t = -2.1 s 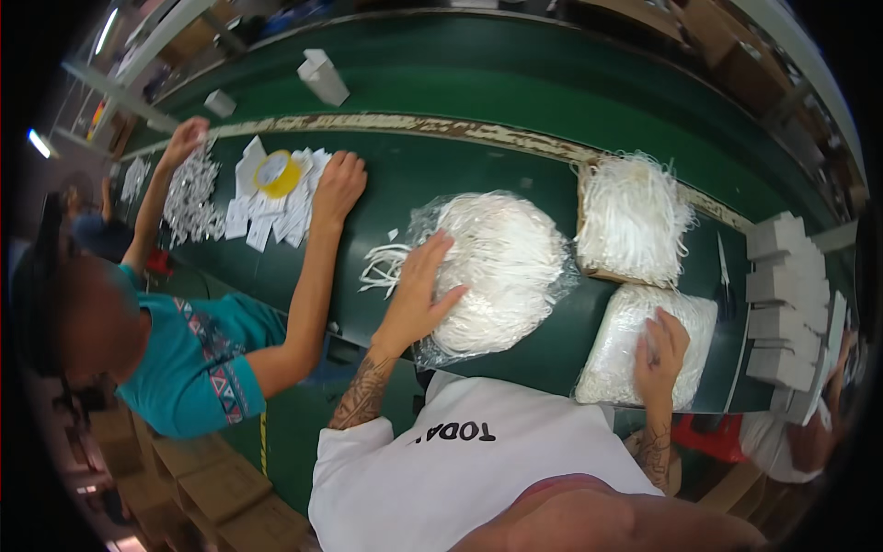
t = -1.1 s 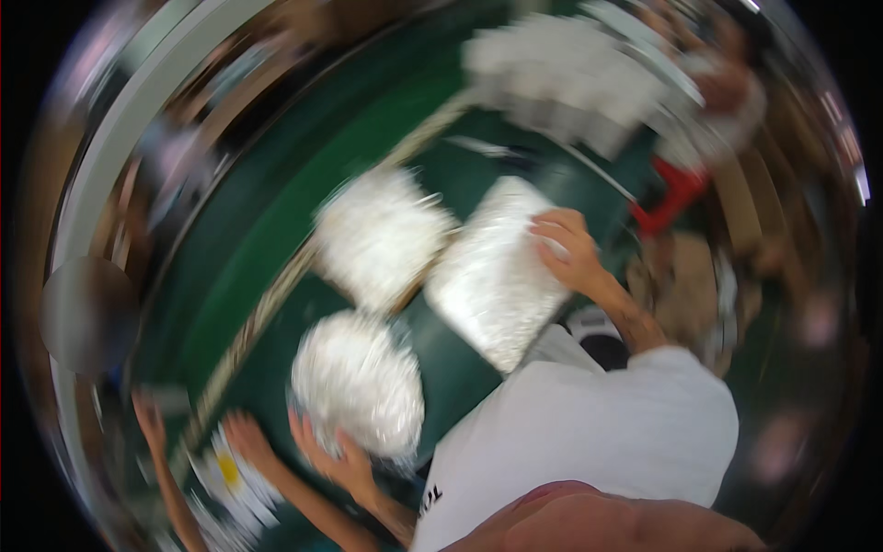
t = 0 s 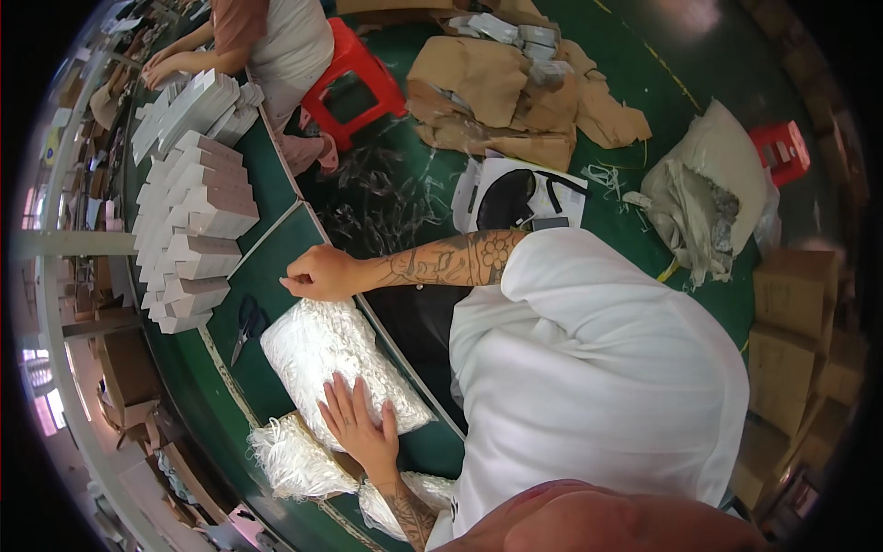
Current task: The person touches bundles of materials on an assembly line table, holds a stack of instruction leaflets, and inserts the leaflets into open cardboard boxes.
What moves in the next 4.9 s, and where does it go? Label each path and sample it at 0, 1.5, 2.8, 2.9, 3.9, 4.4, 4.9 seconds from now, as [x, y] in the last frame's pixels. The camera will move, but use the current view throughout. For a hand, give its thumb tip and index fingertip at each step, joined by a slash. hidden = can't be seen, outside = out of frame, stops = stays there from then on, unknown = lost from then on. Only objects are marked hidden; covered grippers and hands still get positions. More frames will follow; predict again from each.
left hand: [385, 402]/[358, 379] [356, 387]/[336, 370] [382, 526]/[377, 523] [404, 537]/[393, 536] [402, 516]/[394, 516] [400, 526]/[402, 521] outside/[343, 515]
right hand: [290, 287]/[309, 285] [297, 291]/[320, 288] [303, 269]/[323, 270] [300, 276]/[319, 274] [284, 392]/[287, 378] [402, 482]/[394, 475] [392, 486]/[385, 475]

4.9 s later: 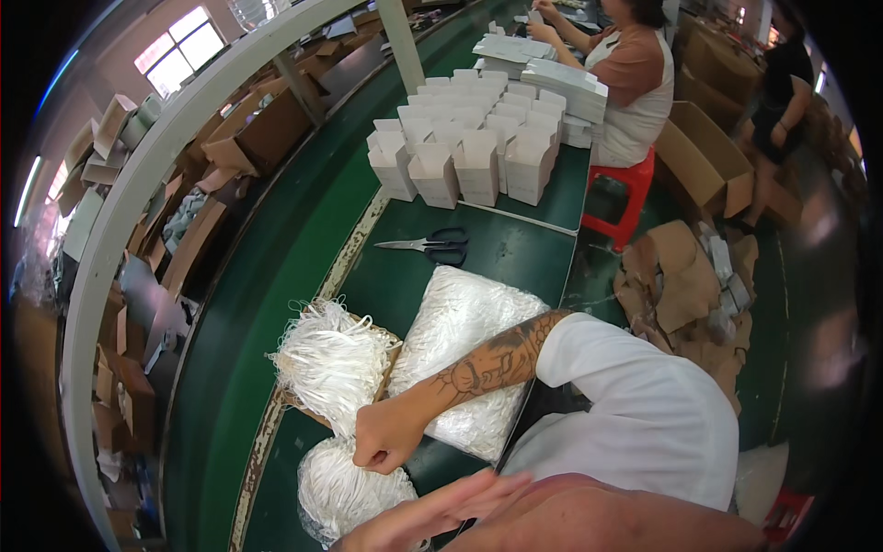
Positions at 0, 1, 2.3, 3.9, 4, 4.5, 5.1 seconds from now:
left hand: outside/[445, 480] [328, 543]/[498, 469] outside/[415, 515] outside/[454, 493] outside/[440, 492] outside/[438, 486] outside/[448, 519]

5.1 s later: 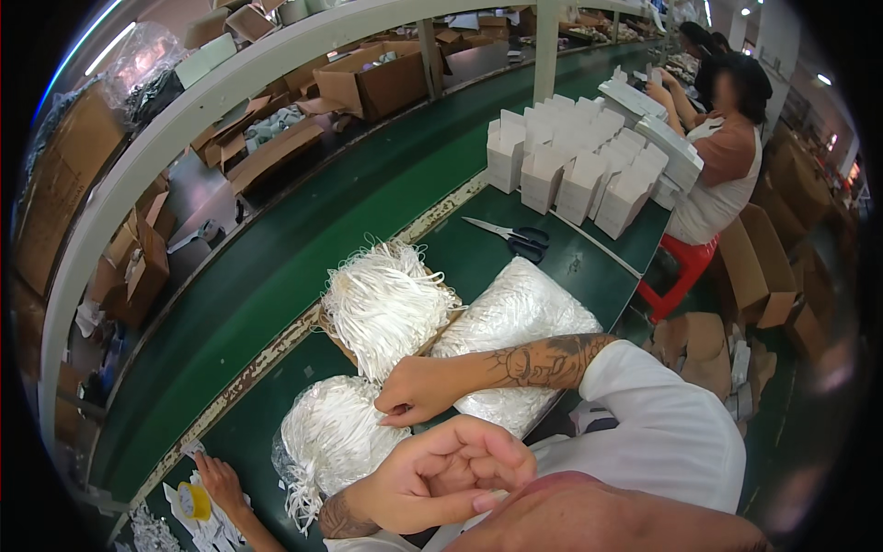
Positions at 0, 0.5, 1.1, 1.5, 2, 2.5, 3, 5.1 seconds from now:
left hand: [480, 509]/[508, 455] [494, 512]/[517, 459] [504, 505]/[500, 460] [503, 506]/[506, 471] [490, 523]/[544, 487] [489, 518]/[539, 484] [493, 513]/[529, 493] [502, 508]/[519, 498]

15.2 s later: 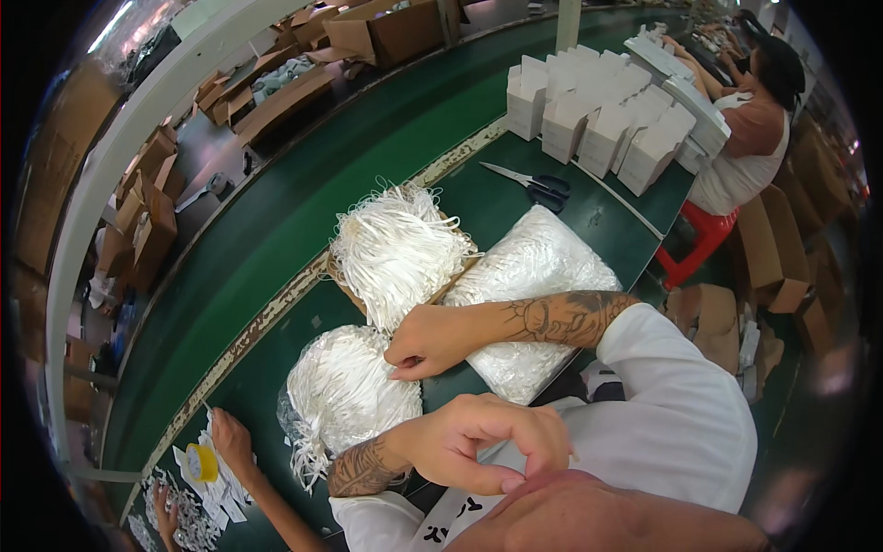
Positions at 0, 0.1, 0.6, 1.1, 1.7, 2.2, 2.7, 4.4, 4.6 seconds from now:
left hand: [513, 495]/[530, 481] [514, 494]/[532, 480] [515, 492]/[526, 478] [521, 488]/[528, 476] [488, 527]/[551, 491] [487, 498]/[540, 455] [494, 490]/[532, 472] [513, 494]/[523, 484] [511, 493]/[528, 481]

